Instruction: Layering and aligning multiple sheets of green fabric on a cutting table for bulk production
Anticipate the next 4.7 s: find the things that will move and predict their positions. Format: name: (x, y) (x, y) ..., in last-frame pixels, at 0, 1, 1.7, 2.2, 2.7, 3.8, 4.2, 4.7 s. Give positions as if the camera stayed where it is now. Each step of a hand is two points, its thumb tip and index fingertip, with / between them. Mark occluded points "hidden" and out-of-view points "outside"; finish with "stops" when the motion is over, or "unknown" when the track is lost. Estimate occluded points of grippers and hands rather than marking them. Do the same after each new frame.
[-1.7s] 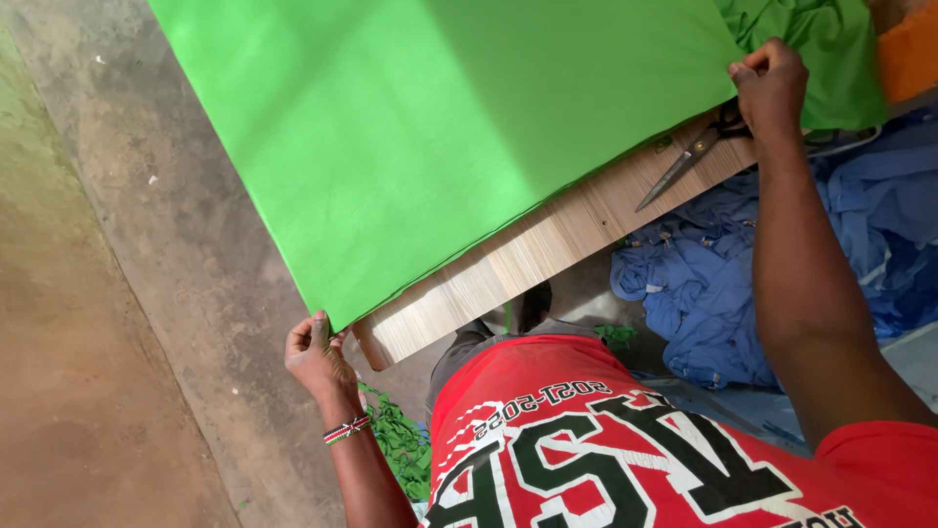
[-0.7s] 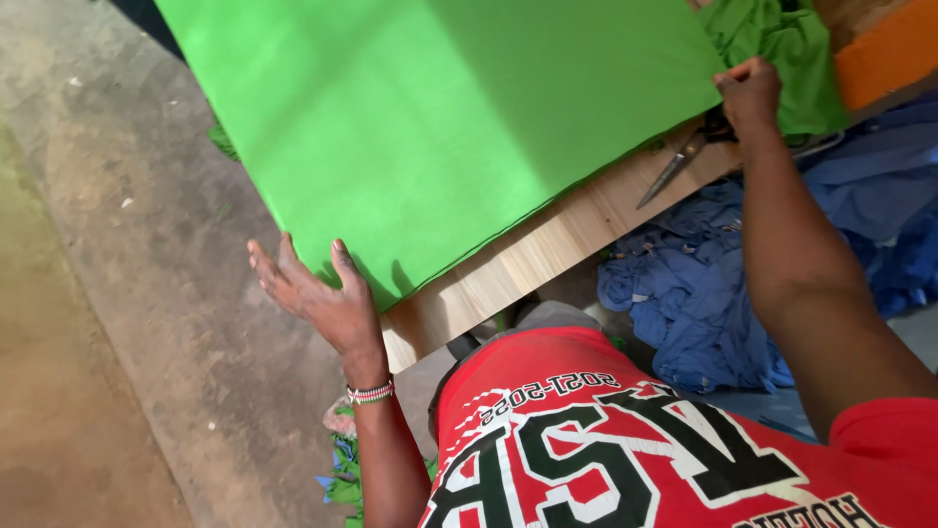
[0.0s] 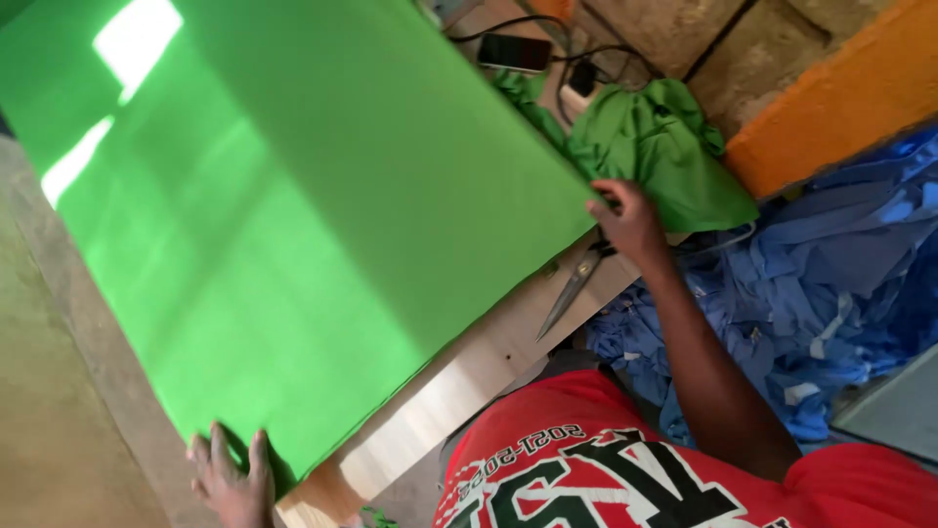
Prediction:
black-handled tailor scissors: (585, 270) (585, 270) (586, 263) (589, 273) (604, 310) (466, 346) (454, 350) (431, 371)
green fabric sheet: (293, 183) (256, 360) stops
left hand: (259, 434)/(212, 426) (536, 227)/(513, 201) (327, 360)/(304, 356) (354, 470)/(346, 464) (380, 420)/(387, 421) (392, 416)/(397, 412) (395, 417)/(396, 417) (399, 407)/(400, 410)
right hand: (589, 201)/(593, 182) (625, 196)/(620, 183) (647, 236)/(603, 231) (646, 258)/(612, 249) (672, 304)/(652, 301) (506, 353)/(518, 329) (491, 360)/(503, 336) (469, 379)/(480, 355)

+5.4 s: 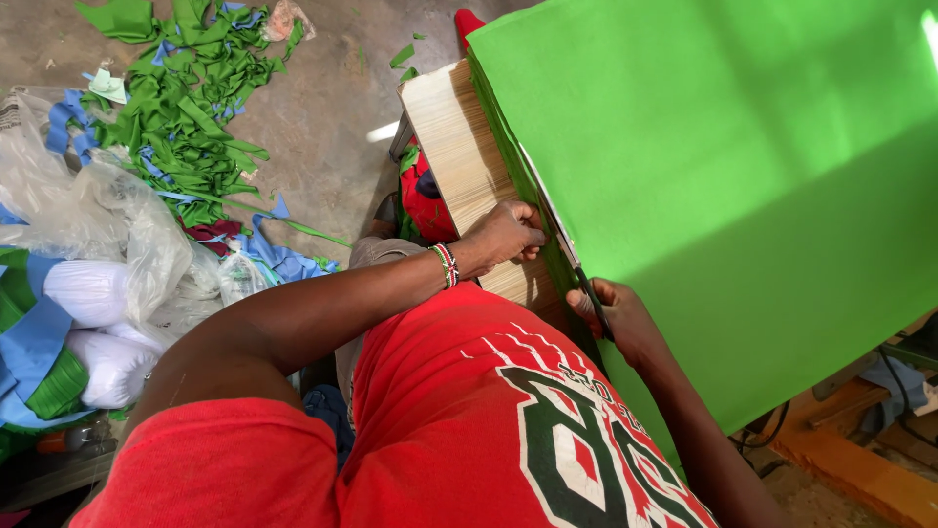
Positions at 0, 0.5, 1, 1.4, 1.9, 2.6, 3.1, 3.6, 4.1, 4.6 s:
black-handled tailor scissors: (567, 249) (567, 228) (561, 204) (557, 196) (550, 188) (529, 198) (544, 322) (570, 372) (581, 389) (581, 389)
thin green fabric strip: hidden hidden hidden (527, 178) (524, 172) (514, 181) (462, 157) (464, 77) hidden hidden
left hand: (549, 239)/(543, 234) (551, 242)/(544, 235) (547, 244)/(545, 240) (545, 245)/(545, 243) (550, 246)/(550, 246) (535, 240)/(536, 238) (435, 103)/(436, 104) (491, 138)/(474, 92) (307, 65)/(255, 78) (334, 212)/(317, 212)
right hand: (566, 295)/(581, 311) (558, 270)/(579, 293) (555, 249)/(581, 274) (552, 243)/(576, 263) (539, 234)/(571, 258) (516, 250)/(548, 268) (560, 394)/(565, 389) (569, 431)/(592, 408) (616, 361)/(620, 342) (522, 354)/(526, 336)

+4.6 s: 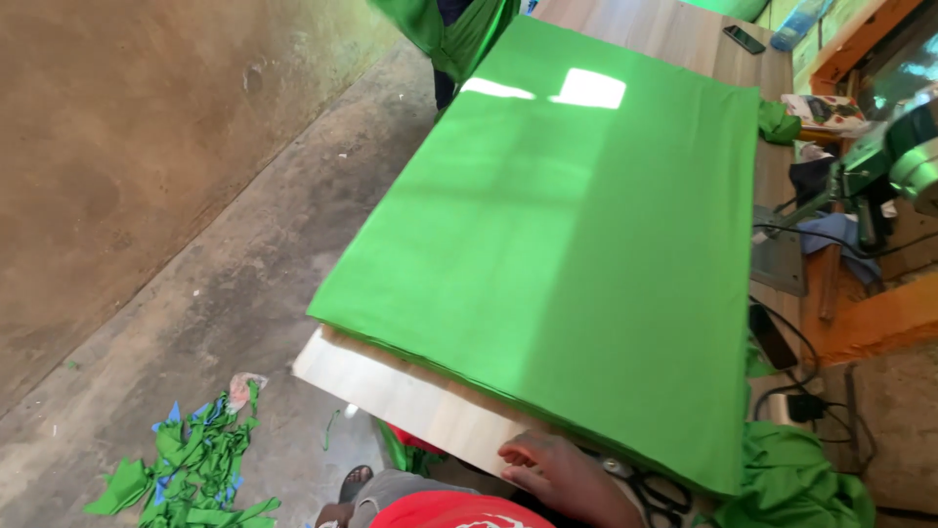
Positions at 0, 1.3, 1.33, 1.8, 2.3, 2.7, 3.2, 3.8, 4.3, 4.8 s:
green fabric sheet: (454, 29) (295, 212) (291, 216) (264, 258) (240, 251) (218, 197) (201, 145) (222, 172) (250, 170) (258, 178)
left hand: (350, 492)/(338, 506) (250, 342)/(260, 303) (244, 343)/(258, 309) (197, 377)/(210, 370) (37, 365)/(72, 339) outside (10, 290)/(35, 283) (169, 345)/(181, 339) (192, 262)/(200, 266) (103, 336)/(121, 328)
right hand: (504, 470)/(502, 454) (308, 335)/(321, 325) (310, 336)/(321, 327) (369, 323)/(358, 320) (257, 434)/(258, 438) (245, 483)/(247, 477) (166, 472)/(186, 460) (7, 440)/(19, 449) (111, 416)/(131, 426) (274, 360)/(277, 351)

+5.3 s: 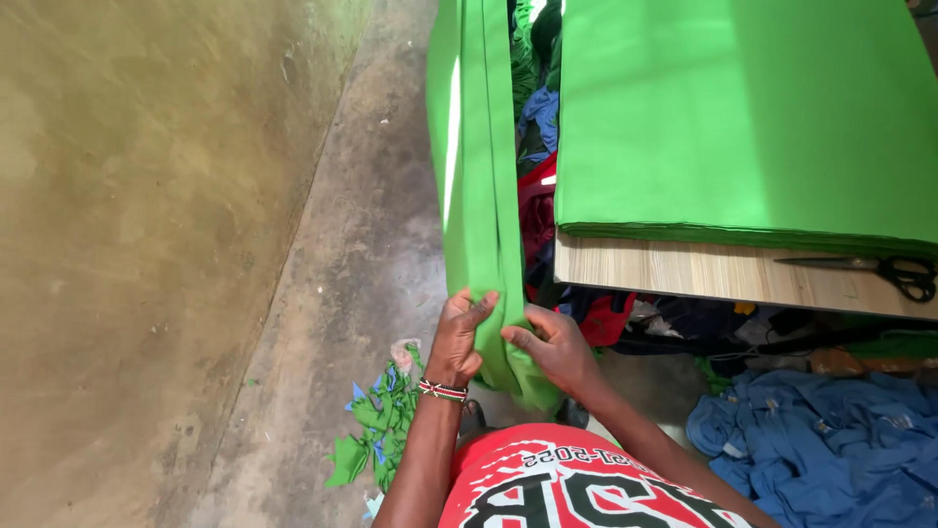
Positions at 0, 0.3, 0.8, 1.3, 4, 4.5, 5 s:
green fabric sheet: (476, 132) (495, 146) (492, 148) (489, 147) (205, 65) (332, 75) (642, 96)
left hand: (494, 293)/(494, 284) (477, 283)/(482, 284) (507, 312)/(506, 307) (501, 291)/(499, 293) outside unknown
right hand: (507, 329)/(512, 332) (531, 316)/(535, 332) (514, 334)/(521, 336) (514, 320)/(519, 320) (485, 334)/(483, 328) (612, 278)/(616, 287) (906, 251)/(897, 255)

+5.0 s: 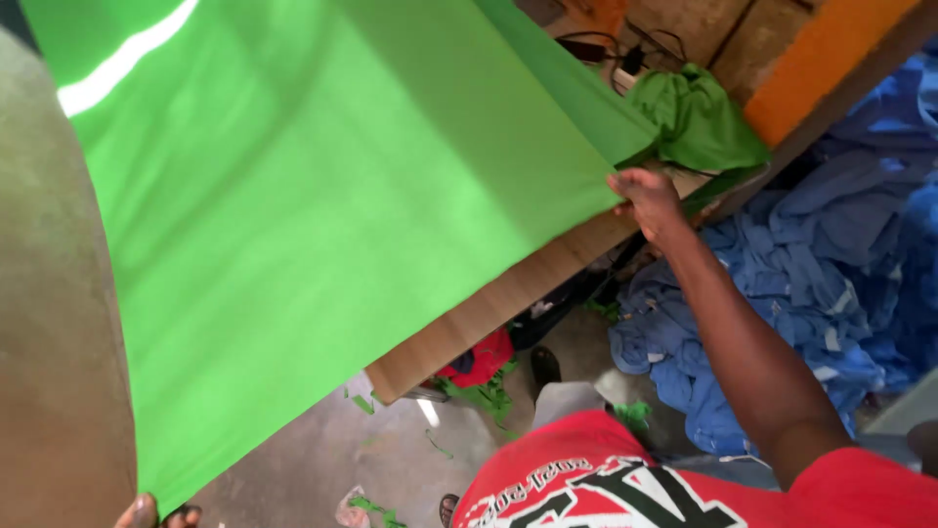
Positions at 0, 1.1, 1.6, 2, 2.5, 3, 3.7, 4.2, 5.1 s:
green fabric sheet: (330, 183) (414, 154) (437, 159) (446, 164) (449, 166) (458, 162) (396, 106) stops
right hand: (610, 180)/(610, 181) (628, 119)/(641, 121) (635, 129)/(647, 126) (636, 131)/(648, 128) (636, 132)/(647, 128) (636, 132)/(647, 127) (633, 116)/(628, 88) (525, 173)/(524, 143) (507, 267)/(503, 263)

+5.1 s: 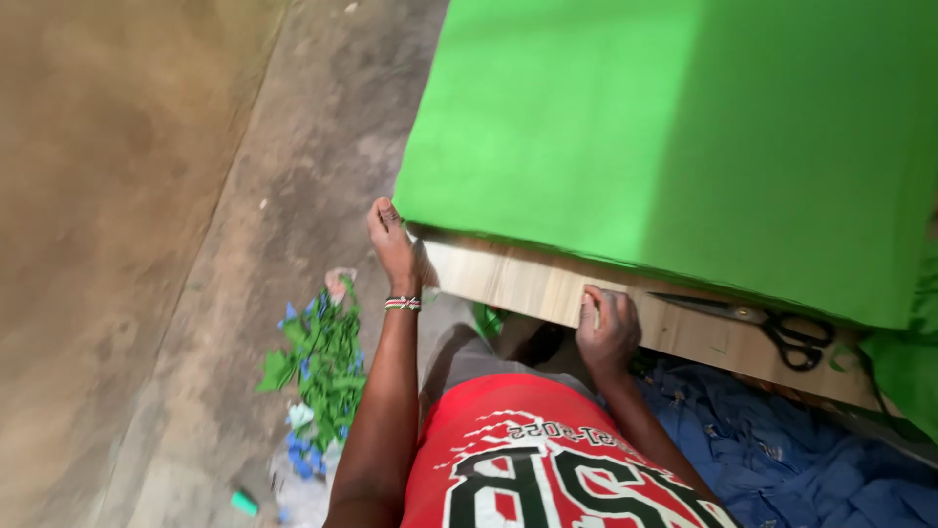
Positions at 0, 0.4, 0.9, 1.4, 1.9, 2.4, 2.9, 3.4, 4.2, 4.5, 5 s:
left hand: (387, 209)/(383, 204) (420, 194)/(410, 196) (415, 191)/(411, 196) (414, 194)/(410, 199) (413, 194)/(408, 198) (412, 193)/(405, 194) (412, 190)/(405, 193) (413, 193)/(406, 196) (413, 193)/(405, 194) stops

